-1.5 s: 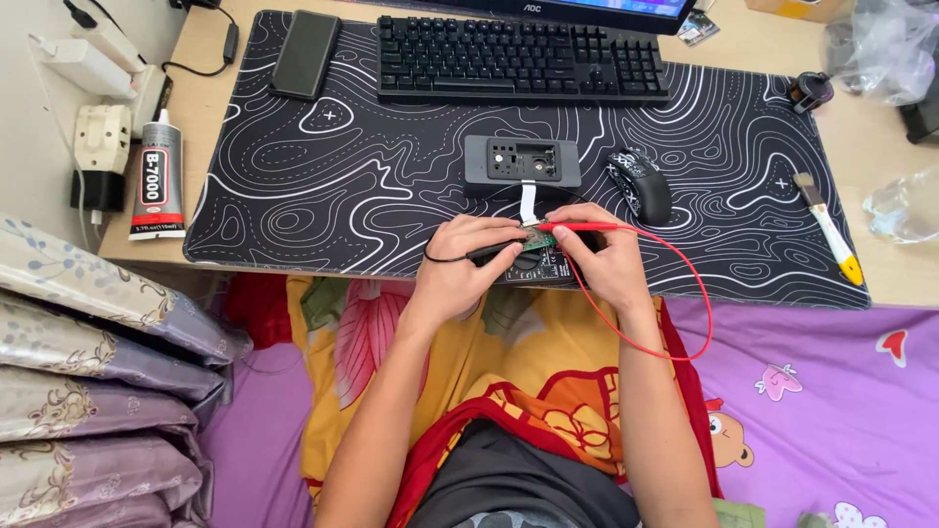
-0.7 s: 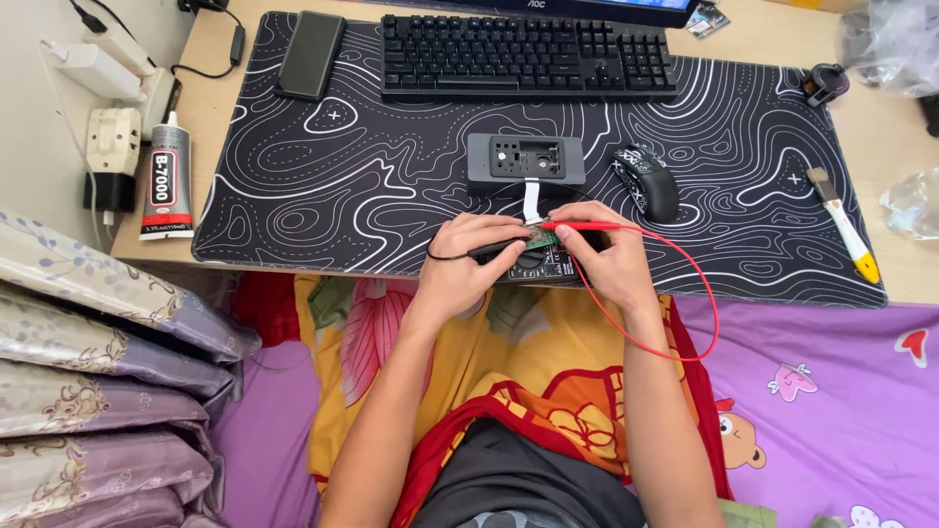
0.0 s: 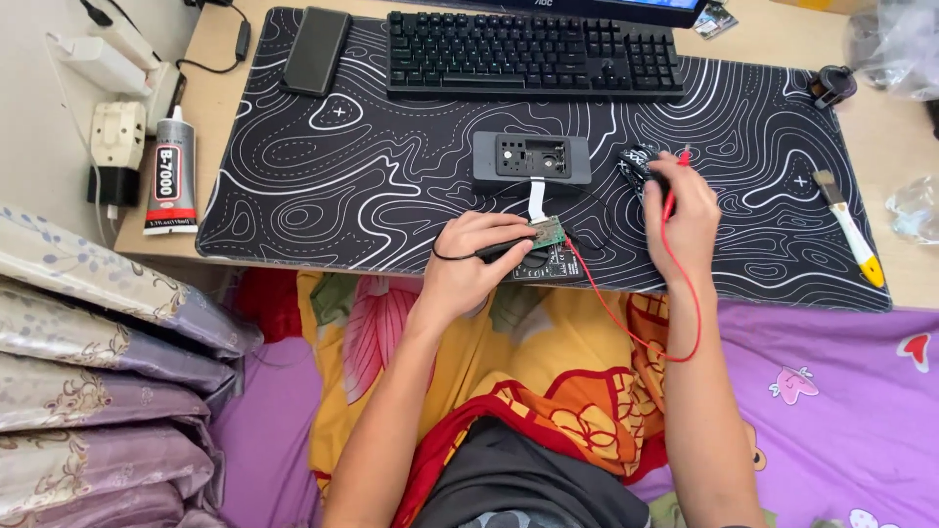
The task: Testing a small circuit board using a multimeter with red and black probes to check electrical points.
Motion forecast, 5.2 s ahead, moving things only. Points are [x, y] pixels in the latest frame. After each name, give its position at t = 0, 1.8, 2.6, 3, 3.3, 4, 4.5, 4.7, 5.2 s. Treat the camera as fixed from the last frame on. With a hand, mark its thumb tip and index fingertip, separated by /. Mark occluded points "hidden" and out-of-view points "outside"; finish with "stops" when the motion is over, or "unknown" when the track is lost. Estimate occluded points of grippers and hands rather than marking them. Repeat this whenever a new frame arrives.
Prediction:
red multimeter probe: [676, 182] hidden [600, 222] [595, 225] [598, 223] [589, 228] [591, 230] [594, 228] [584, 235]
right hand: [650, 180]/[649, 165] [624, 487]/[525, 445] [572, 226]/[569, 207] [560, 221]/[556, 211] [561, 217]/[556, 211] [555, 225]/[552, 220] [557, 225]/[550, 220] [559, 225]/[553, 221] [551, 233]/[546, 229]

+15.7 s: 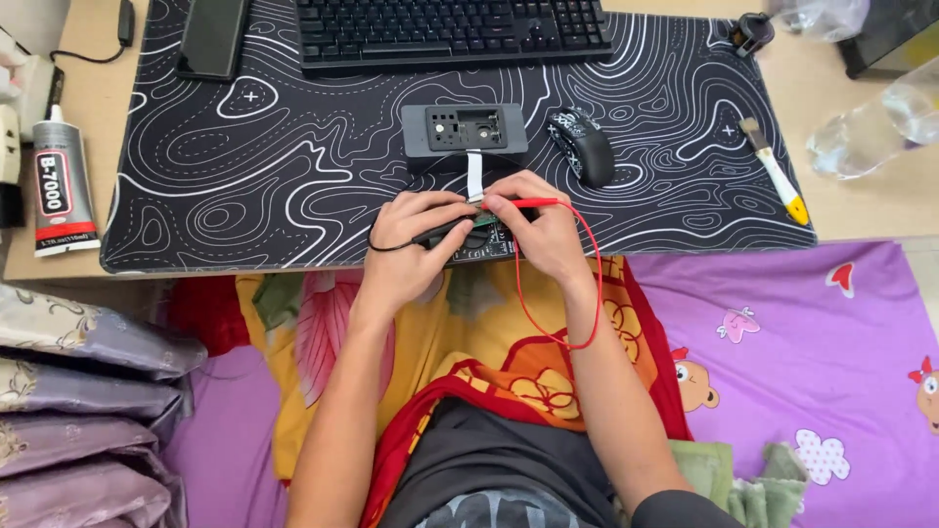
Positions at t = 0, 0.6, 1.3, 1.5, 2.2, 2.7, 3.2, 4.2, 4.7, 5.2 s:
red multimeter probe: [522, 202] [527, 200] [523, 201] [525, 200] [525, 198] [531, 194] [532, 195] [572, 164] [598, 145] [601, 142]
right hand: [488, 199]/[485, 204] [492, 195]/[488, 201] [489, 195]/[484, 199] [491, 194]/[485, 198] [493, 192]/[486, 194] [500, 185]/[489, 191] [501, 186]/[493, 197] [539, 156]/[536, 165] [574, 153]/[575, 127] [581, 148]/[579, 125]

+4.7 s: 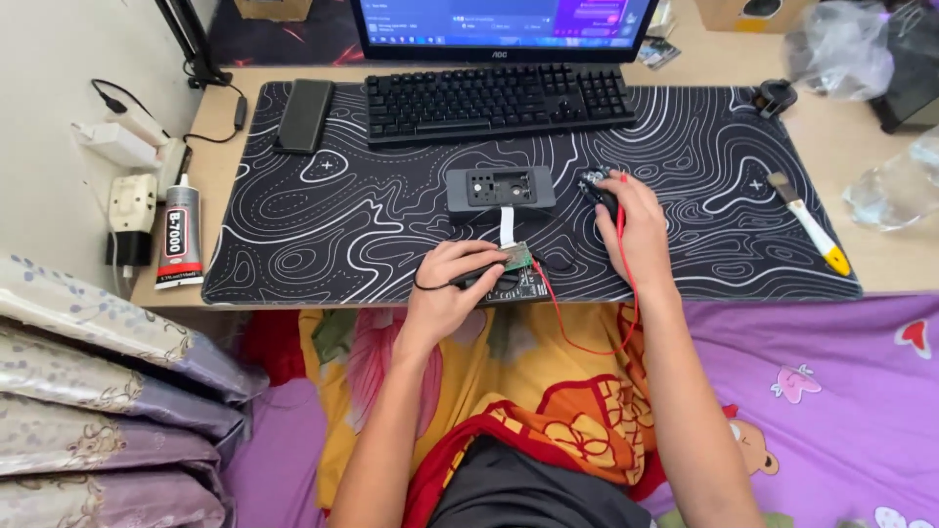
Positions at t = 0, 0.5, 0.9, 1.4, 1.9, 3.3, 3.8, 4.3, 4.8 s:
red multimeter probe: [619, 201] [622, 199] [624, 201] [623, 197] [626, 197] [557, 247] stops
right hand: [598, 208]/[597, 186] [604, 204]/[601, 184] [602, 206]/[604, 179] [600, 214]/[609, 172] [599, 216]/[612, 175] [532, 249]/[528, 247] [537, 243]/[531, 241] [530, 251]/[525, 244] [536, 246]/[530, 240]

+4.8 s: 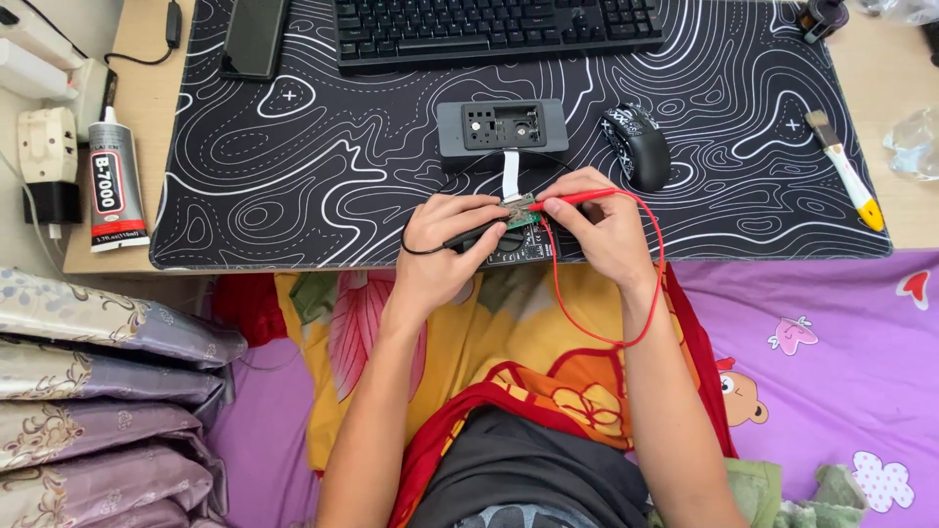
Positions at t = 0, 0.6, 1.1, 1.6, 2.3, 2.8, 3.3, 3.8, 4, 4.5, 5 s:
red multimeter probe: [572, 198] [578, 197] [570, 200] [574, 199] [640, 147] [644, 146] [648, 141] [648, 148] [652, 147] [605, 188] [563, 201]
right hand: [546, 202]/[540, 195] [551, 198]/[544, 194] [545, 204]/[539, 196] [550, 200]/[543, 194] [629, 140]/[619, 123] [626, 148]/[624, 126] [628, 154]/[629, 121] [620, 159]/[623, 133] [628, 153]/[632, 126] [593, 176]/[565, 179] [539, 199]/[530, 199]

